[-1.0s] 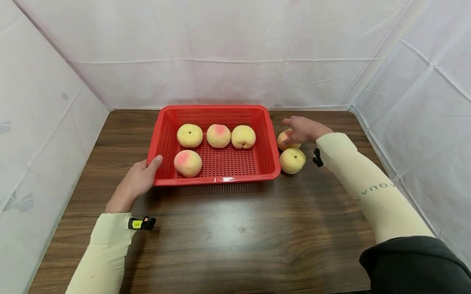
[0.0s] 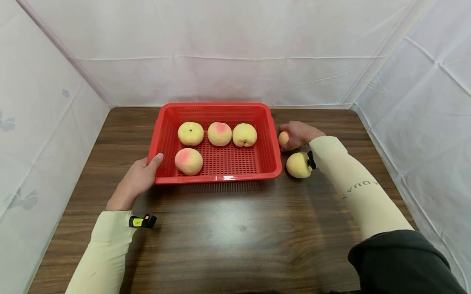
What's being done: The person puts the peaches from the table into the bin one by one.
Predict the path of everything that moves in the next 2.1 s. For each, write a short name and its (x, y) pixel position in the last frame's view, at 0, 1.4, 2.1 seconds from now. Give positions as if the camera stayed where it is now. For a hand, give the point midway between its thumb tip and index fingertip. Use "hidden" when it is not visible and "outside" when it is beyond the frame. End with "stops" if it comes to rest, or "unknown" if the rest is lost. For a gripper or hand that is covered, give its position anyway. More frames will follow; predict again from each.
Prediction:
yellow-pink peach: (299, 165) (331, 184) (331, 184)

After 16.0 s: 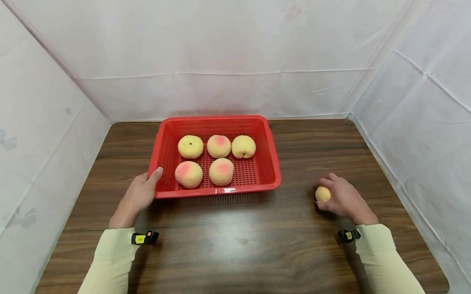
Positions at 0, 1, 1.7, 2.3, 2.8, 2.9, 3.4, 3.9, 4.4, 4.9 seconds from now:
yellow-pink peach: (325, 194) (325, 193) (326, 190) (328, 186) (327, 183) (325, 182) (319, 178) (313, 173) (306, 169) (294, 166)
right hand: (312, 195) (312, 195) (313, 191) (314, 188) (312, 186) (312, 185) (305, 181) (299, 177) (292, 173) (281, 169)

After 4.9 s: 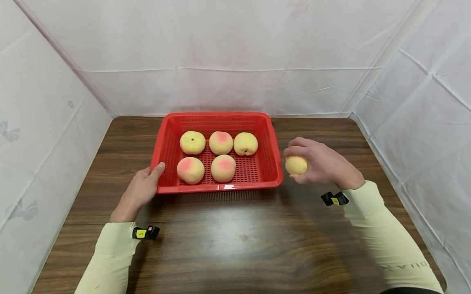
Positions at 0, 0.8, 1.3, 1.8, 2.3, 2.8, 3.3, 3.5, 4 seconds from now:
yellow-pink peach: (298, 165) (278, 160) (269, 158) (259, 156) (255, 155) (253, 155) (251, 158) stops
right hand: (283, 168) (263, 166) (254, 162) (245, 160) (240, 158) (239, 159) (237, 162) stops

